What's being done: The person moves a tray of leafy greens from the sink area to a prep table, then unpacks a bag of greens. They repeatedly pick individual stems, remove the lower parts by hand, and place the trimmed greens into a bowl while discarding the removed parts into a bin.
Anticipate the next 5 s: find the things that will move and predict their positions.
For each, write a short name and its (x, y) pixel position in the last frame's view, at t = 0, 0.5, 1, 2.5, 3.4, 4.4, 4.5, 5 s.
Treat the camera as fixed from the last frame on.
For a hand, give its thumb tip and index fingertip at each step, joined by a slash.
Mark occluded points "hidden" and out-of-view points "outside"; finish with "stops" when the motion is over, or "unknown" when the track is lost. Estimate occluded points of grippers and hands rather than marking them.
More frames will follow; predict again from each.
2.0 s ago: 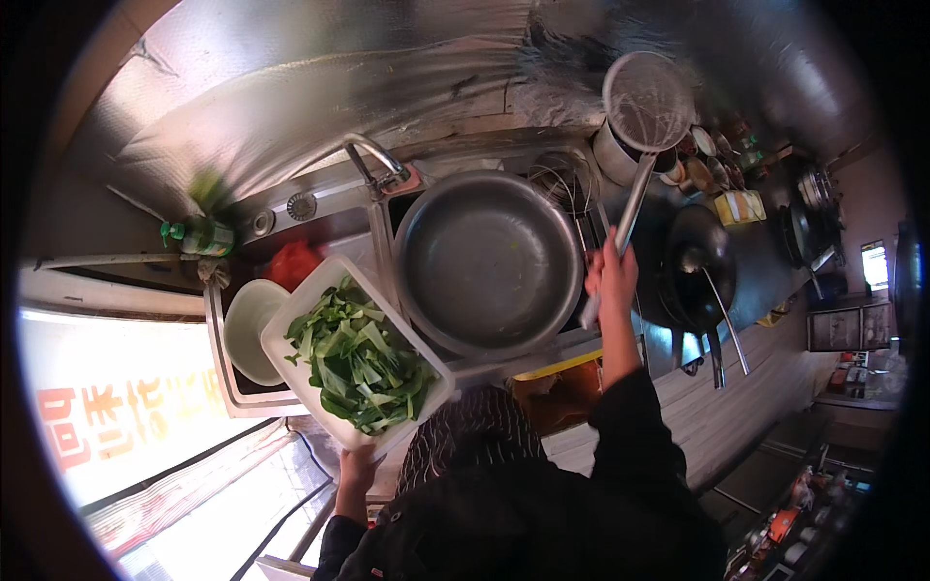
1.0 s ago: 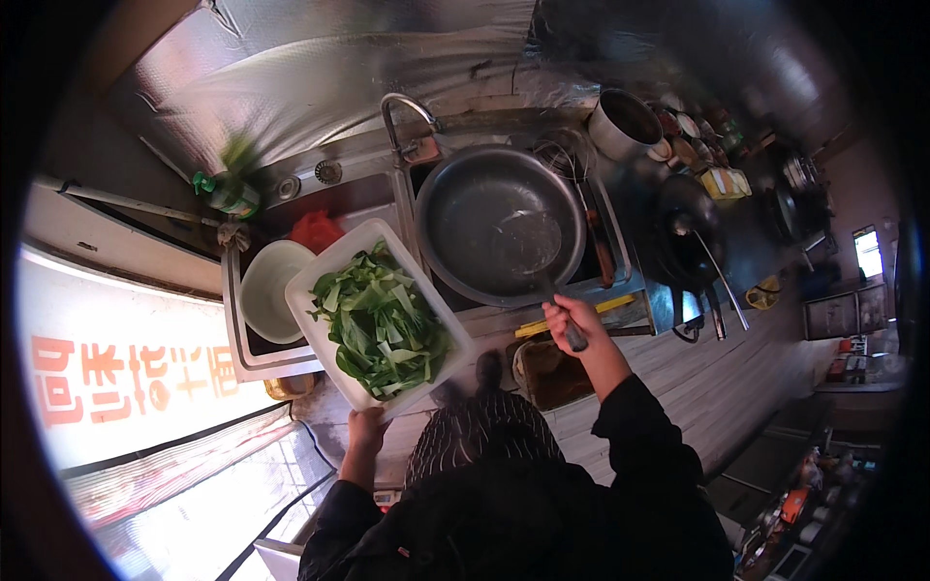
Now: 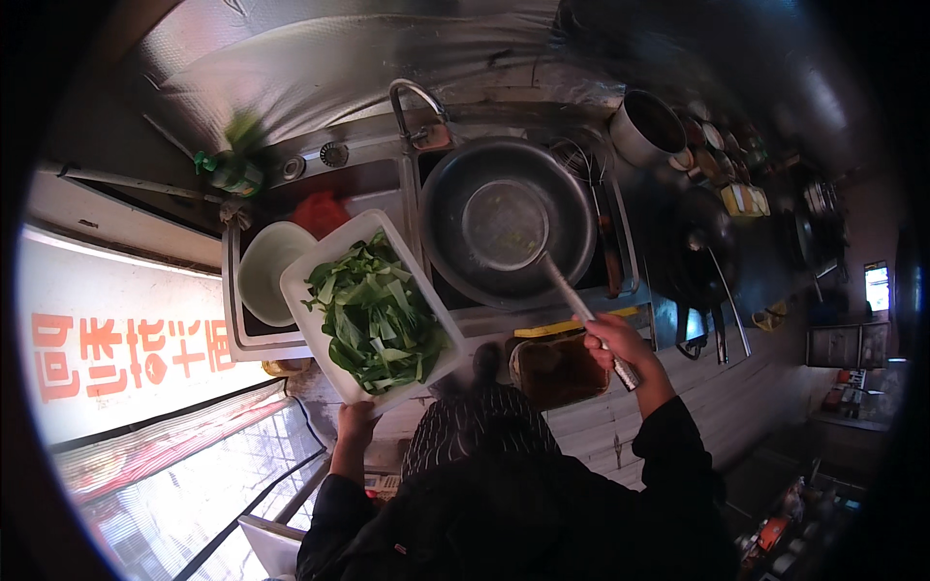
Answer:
long-handled mesh strainer: (506, 225) (523, 205) (501, 253) (476, 228) (530, 253) (476, 215) (471, 221) (557, 179)
right hand: (588, 321)/(576, 320) (585, 284)/(587, 285) (587, 329)/(577, 331) (561, 314)/(548, 314) (598, 335)/(594, 341) (532, 295)/(532, 302) (534, 300)/(528, 304) (612, 292)/(612, 294)

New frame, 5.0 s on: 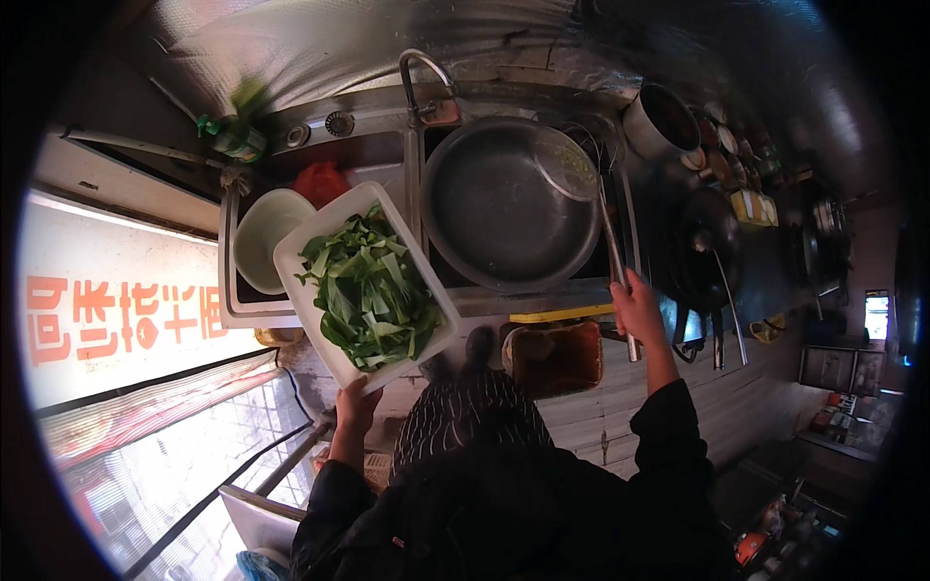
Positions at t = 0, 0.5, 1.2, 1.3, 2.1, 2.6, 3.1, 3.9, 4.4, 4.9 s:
white plastic tray of leafy greens: (368, 288) (366, 287) (365, 285) (364, 284) (362, 281) (347, 272) (351, 275) (365, 284) (363, 295) (379, 324)
long-handled mesh strainer: (565, 164) (528, 236) (557, 204) (569, 223) (697, 273) (594, 375) (635, 367) (736, 202) (674, 112) (672, 113)
left hand: (377, 391)/(365, 380) (380, 385)/(368, 377) (376, 384)/(362, 375) (379, 381)/(362, 373) (379, 373)/(361, 364) (355, 348)/(353, 338) (361, 361)/(355, 349) (370, 373)/(370, 362) (364, 382)/(366, 374) (379, 415)/(378, 403)
right hand: (613, 285)/(613, 287) (586, 335)/(584, 343) (598, 365)/(576, 352) (591, 367)/(573, 353) (616, 464)/(622, 452) (558, 472)/(559, 485) (588, 459)/(585, 469) (673, 305)/(665, 311) (643, 129)/(633, 131) (608, 315)/(598, 316)

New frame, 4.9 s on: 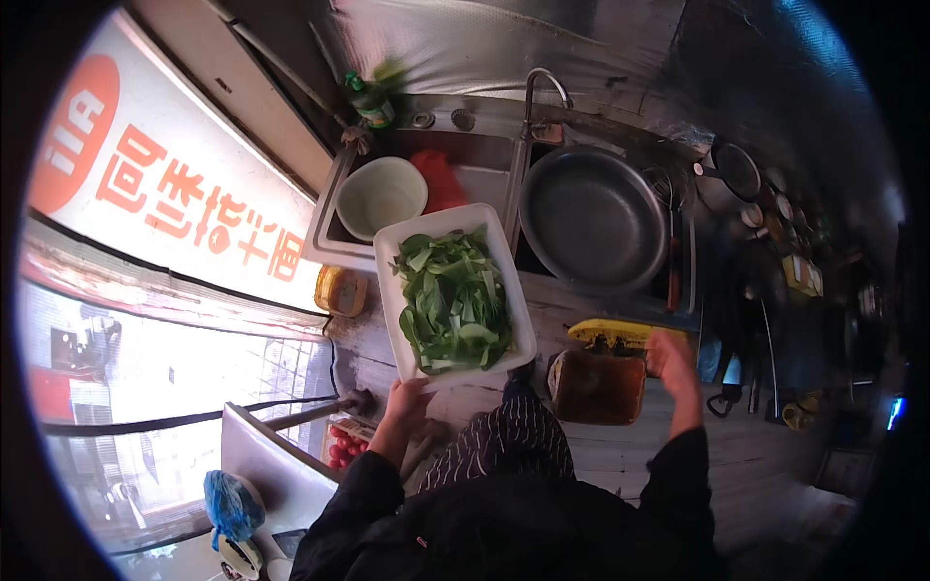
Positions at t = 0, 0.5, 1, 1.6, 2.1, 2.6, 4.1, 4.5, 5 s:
white plastic tray of leafy greens: (453, 296) (623, 421) (746, 548) (786, 574) hidden hidden hidden hidden hidden
left hand: (425, 381)/(427, 371) (497, 438)/(504, 432) (653, 525)/(654, 518) (751, 541)/(750, 538) (794, 518)/(791, 517) (822, 508)/(821, 509) unknown
right hand: (662, 332)/(652, 335) (622, 494)/(622, 479) outside outside (758, 579)/(756, 577) (800, 560)/(797, 560) unknown

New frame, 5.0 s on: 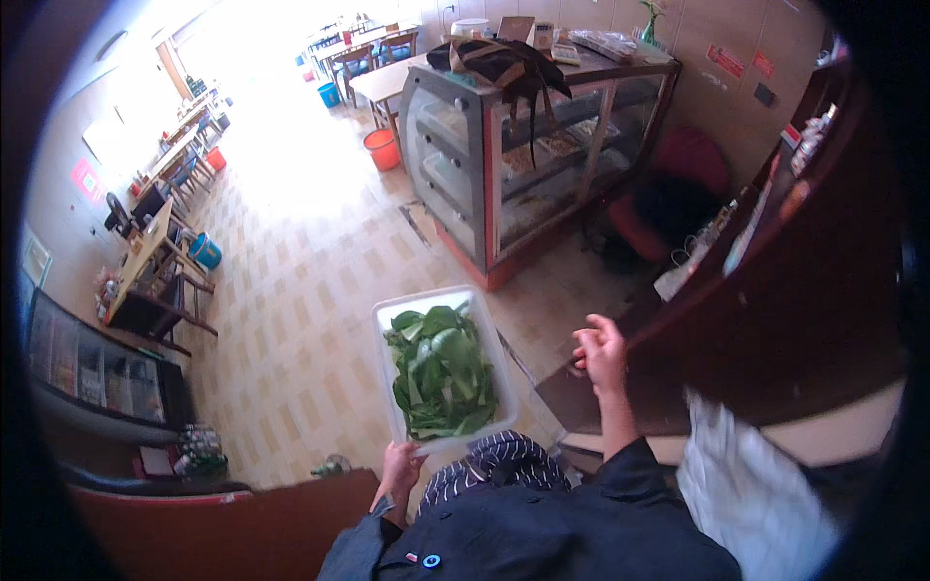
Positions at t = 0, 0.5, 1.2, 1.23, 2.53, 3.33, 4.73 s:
white plastic tray of leafy greens: (443, 369) (513, 231) (560, 211) (562, 215) (566, 167) hidden hidden
sliding glass display case door: (541, 174) (541, 174) (579, 145) (587, 144) (604, 139) (574, 134) (601, 215)
left hand: (415, 442)/(412, 437) (467, 322)/(472, 323) (493, 297)/(498, 298) (492, 302)/(498, 302) (524, 240)/(532, 244) (524, 191)/(516, 175) (553, 468)/(583, 481)
right hand: (580, 327)/(585, 313) (519, 195)/(513, 197) (581, 160)/(575, 163) (590, 156)/(585, 160) (599, 169)/(598, 166) (551, 179)/(544, 176) (496, 571)/outside

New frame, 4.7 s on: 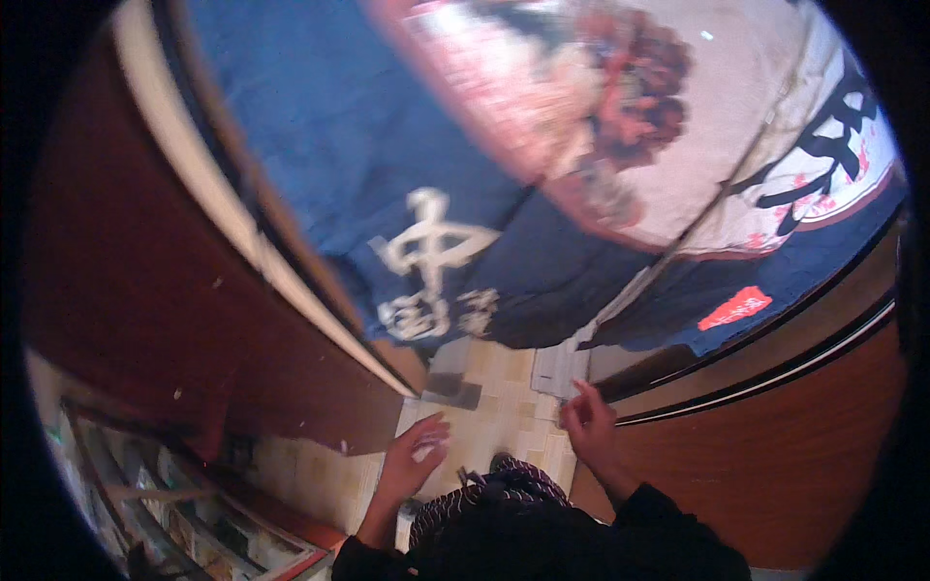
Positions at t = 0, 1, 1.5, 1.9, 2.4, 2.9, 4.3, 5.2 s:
cleaver with reddish wooden handle: hidden hidden hidden hidden hidden hidden (602, 34) (622, 37)
left hand: (448, 453)/(442, 417) (574, 167)/(574, 164) (560, 152)/(557, 155) (595, 101)/(593, 103) (577, 106)/(578, 107) (584, 76)/(583, 78) (601, 52)/(600, 54) (592, 51)/(592, 51)
right hand: (564, 411)/(569, 387) (643, 234)/(645, 237) (648, 137)/(649, 139) (662, 184)/(661, 185) (665, 118)/(664, 119) (657, 128)/(657, 131) (642, 78)/(642, 80) (623, 42)/(625, 43)

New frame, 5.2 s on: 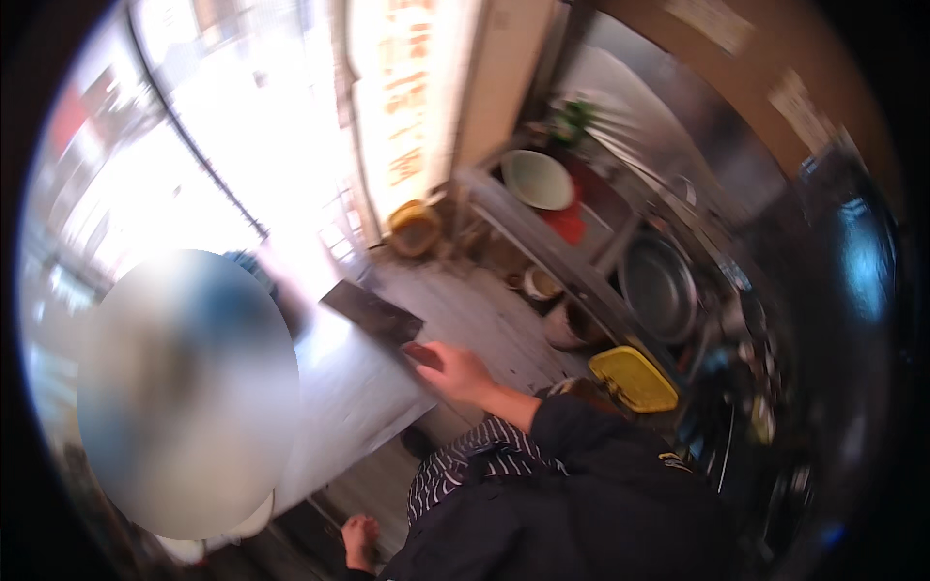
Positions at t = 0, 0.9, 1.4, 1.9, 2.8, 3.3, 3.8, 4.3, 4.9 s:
cleaver with reddish wooden handle: (379, 318) (660, 279) (676, 277) (635, 215) (219, 463) stops
knotted blue plastic bag of greens: (250, 279) (250, 279) (250, 279) (250, 279) (250, 279) (237, 296) (317, 350) (362, 386) (363, 388)
left hand: (363, 515)/(366, 516) (402, 466)/(400, 467) (434, 465)/(430, 465) (446, 487)/(442, 484) (414, 537)/(412, 532) (307, 478)/(304, 466) (318, 419)/(312, 407) (331, 376)/(322, 373) (325, 378)/(325, 382)
right hand: (424, 368)/(425, 350) (652, 299)/(644, 304) (660, 301)/(658, 309) (624, 229)/(621, 239) (231, 369)/(224, 363) (225, 256)/(224, 255) (290, 312)/(280, 316) (342, 362)/(328, 359) (341, 366)/(335, 362)

